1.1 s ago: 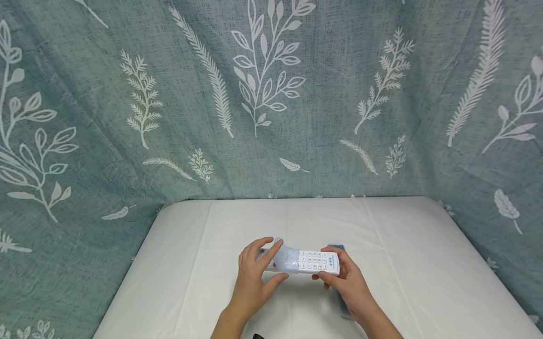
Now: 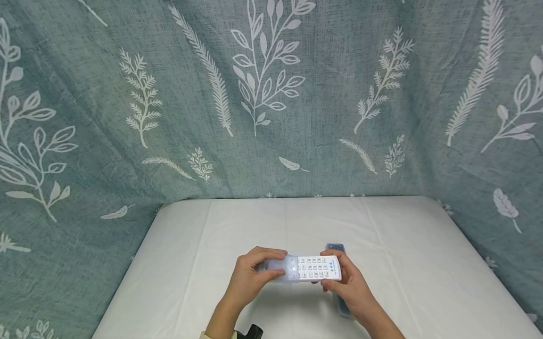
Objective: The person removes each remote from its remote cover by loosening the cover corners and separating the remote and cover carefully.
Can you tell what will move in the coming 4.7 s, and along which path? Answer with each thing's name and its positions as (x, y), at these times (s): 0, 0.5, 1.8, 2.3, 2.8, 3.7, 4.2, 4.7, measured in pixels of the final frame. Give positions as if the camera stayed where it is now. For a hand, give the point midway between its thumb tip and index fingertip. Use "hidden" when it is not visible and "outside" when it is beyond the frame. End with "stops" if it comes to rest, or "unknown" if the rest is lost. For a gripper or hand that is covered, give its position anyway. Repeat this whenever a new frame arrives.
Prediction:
left hand: (291, 262) (290, 263) (282, 263) (281, 263) (280, 262) (278, 262) stops

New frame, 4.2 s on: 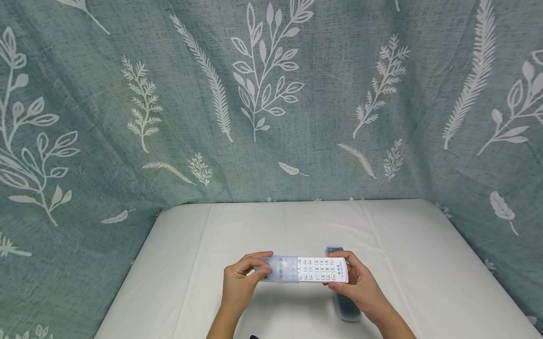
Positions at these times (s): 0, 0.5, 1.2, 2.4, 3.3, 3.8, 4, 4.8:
left hand: (276, 266) (274, 264) (272, 264) (270, 264) (267, 264) stops

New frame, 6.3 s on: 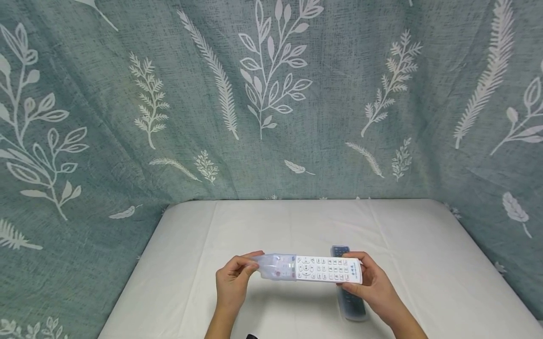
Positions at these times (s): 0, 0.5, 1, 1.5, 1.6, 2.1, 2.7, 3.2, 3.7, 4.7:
white remote control: (318, 268) (321, 269) (322, 269) (323, 269) (324, 270) (324, 270) (327, 270) (329, 272) (330, 271) (342, 265)
translucent silicone remote cover: (274, 266) (275, 267) (273, 267) (273, 267) (273, 267) (272, 267) (271, 268) (272, 268) (272, 267) (257, 269)
left hand: (264, 261) (265, 261) (263, 261) (262, 261) (263, 261) (262, 261) (262, 260) (263, 261) (262, 260) (250, 258)

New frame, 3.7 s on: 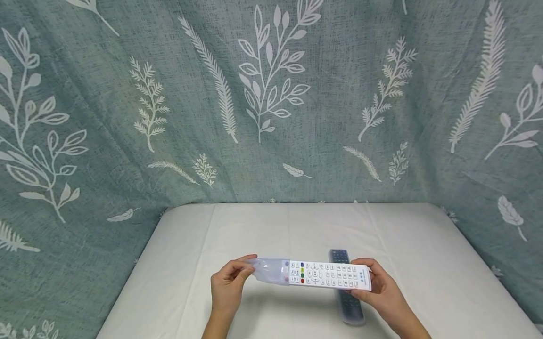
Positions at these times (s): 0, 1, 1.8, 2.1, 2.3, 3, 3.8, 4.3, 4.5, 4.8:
white remote control: (327, 274) (340, 268) (321, 264) (312, 263) (310, 263) (299, 264) (286, 276) (286, 278) stops
translucent silicone remote cover: (270, 270) (255, 271) (259, 274) (256, 275) (256, 276) (254, 275) stops
left hand: (260, 263) (248, 261) (255, 265) (253, 265) (253, 265) (252, 263) (252, 254) (251, 256) (253, 258) (260, 265)
right hand: (353, 272) (365, 269) (344, 265) (334, 263) (330, 263) (318, 266) (303, 284) (301, 289) stops

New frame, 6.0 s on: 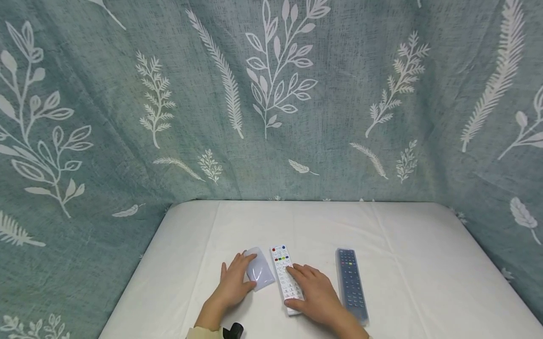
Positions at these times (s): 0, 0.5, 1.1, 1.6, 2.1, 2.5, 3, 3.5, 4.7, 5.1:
white remote control: (287, 279) (283, 277) (276, 274) (279, 270) stops
left hand: (262, 266) (262, 262) (265, 254) (260, 252) (260, 251) (258, 248) (268, 237) (294, 242) (338, 272) (345, 278)

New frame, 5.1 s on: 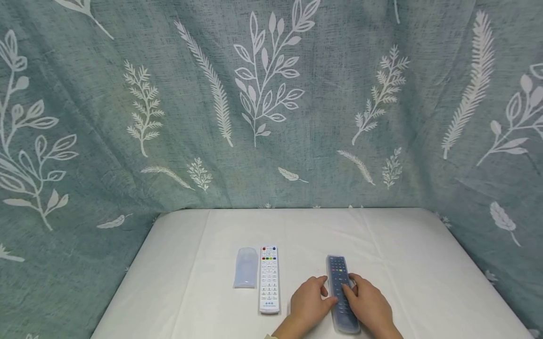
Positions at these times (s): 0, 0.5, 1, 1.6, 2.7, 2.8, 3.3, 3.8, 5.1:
black remote in translucent cover: (341, 293) (342, 293) (342, 293) (332, 288) (305, 279) (304, 279) (302, 278) (303, 278) (299, 277)
left hand: (336, 284) (339, 285) (339, 285) (327, 278) (300, 271) (299, 271) (297, 270) (298, 271) (300, 263)
right hand: (352, 277) (352, 278) (352, 278) (340, 271) (314, 264) (313, 264) (311, 269) stops

